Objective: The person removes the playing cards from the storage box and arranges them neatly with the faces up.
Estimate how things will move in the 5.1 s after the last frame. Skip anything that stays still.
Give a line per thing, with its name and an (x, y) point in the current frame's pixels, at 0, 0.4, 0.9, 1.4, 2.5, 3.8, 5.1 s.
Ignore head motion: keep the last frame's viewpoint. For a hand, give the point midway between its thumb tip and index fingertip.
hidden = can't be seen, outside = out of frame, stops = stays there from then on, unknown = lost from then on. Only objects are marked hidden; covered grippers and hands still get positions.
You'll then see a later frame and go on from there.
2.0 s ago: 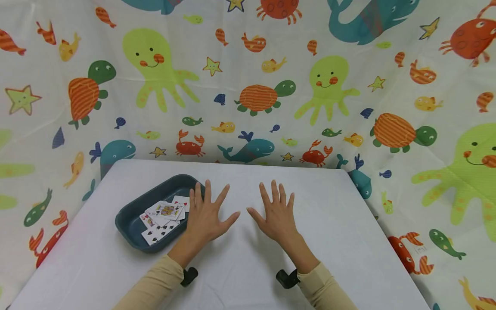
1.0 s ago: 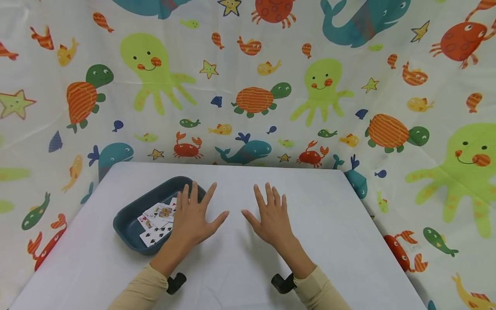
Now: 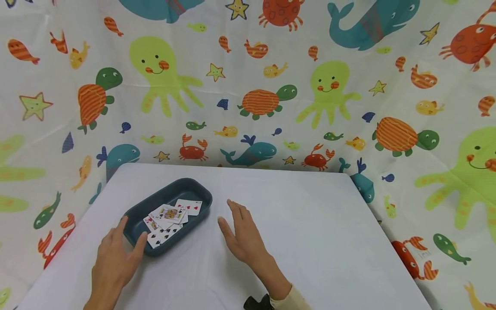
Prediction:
spade face card: (171, 214) (171, 214) (171, 214) (171, 214) (166, 210) (164, 206) (230, 188)
left hand: (129, 226) (131, 240) (131, 241) (131, 241) (135, 239) (130, 241) (130, 241)
right hand: (219, 211) (200, 210) (176, 209) (162, 209) (163, 215) (161, 210) (224, 190)

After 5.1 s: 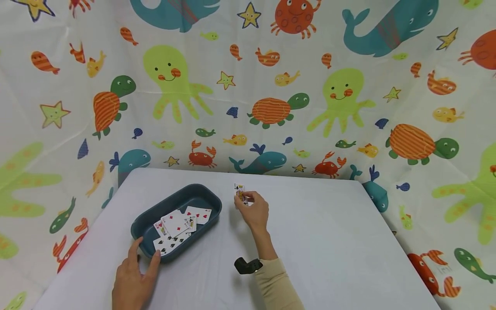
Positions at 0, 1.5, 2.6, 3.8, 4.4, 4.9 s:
spade face card: (241, 194) (239, 202) (242, 205) stops
right hand: (234, 196) (236, 203) (205, 198) (164, 221) (162, 227) (164, 231)

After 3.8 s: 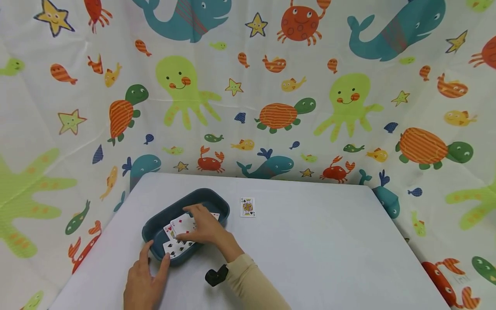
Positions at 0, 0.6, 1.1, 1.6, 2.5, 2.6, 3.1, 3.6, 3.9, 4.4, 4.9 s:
two of diamonds card: (182, 226) (181, 225) (178, 227) (181, 231) (181, 232) (181, 230) (182, 223) (190, 220) (201, 220) (244, 214) (260, 213)
right hand: (174, 224) (171, 229) (173, 234) (174, 237) (174, 239) (173, 237) (172, 229) (177, 225) (190, 224) (231, 214) (247, 213)

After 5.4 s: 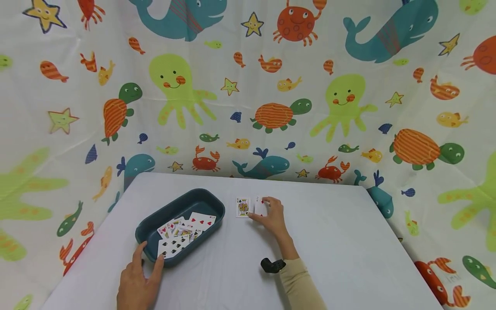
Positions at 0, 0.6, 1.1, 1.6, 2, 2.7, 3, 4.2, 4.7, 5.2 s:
right hand: (251, 208) (253, 207) (253, 206) (253, 204) (243, 200) (214, 204) (193, 213) (160, 248) (163, 248) (164, 246)

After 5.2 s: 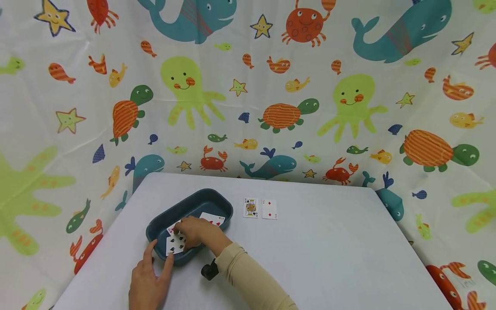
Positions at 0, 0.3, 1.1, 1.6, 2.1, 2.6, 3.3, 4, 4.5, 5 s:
eight of spades card: (176, 245) (176, 244) (182, 227) (204, 217) (245, 210) (274, 208) (288, 207) (282, 213) (282, 214) (286, 211)
right hand: (173, 244) (172, 244) (181, 229) (202, 223) (237, 214) (268, 211) (283, 211) (279, 214) (277, 216) (282, 212)

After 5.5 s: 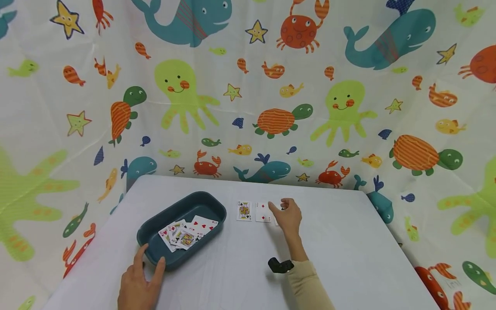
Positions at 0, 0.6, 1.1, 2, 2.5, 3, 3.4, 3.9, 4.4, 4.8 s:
black queen card: (186, 239) (186, 239) (186, 239) (186, 239) (186, 239) (186, 238) (186, 237) (187, 235) (185, 230) (187, 229)
right hand: (272, 204) (250, 196) (221, 203) (182, 225) (176, 233) (175, 240) (175, 242) (177, 241) (176, 237) (177, 234)

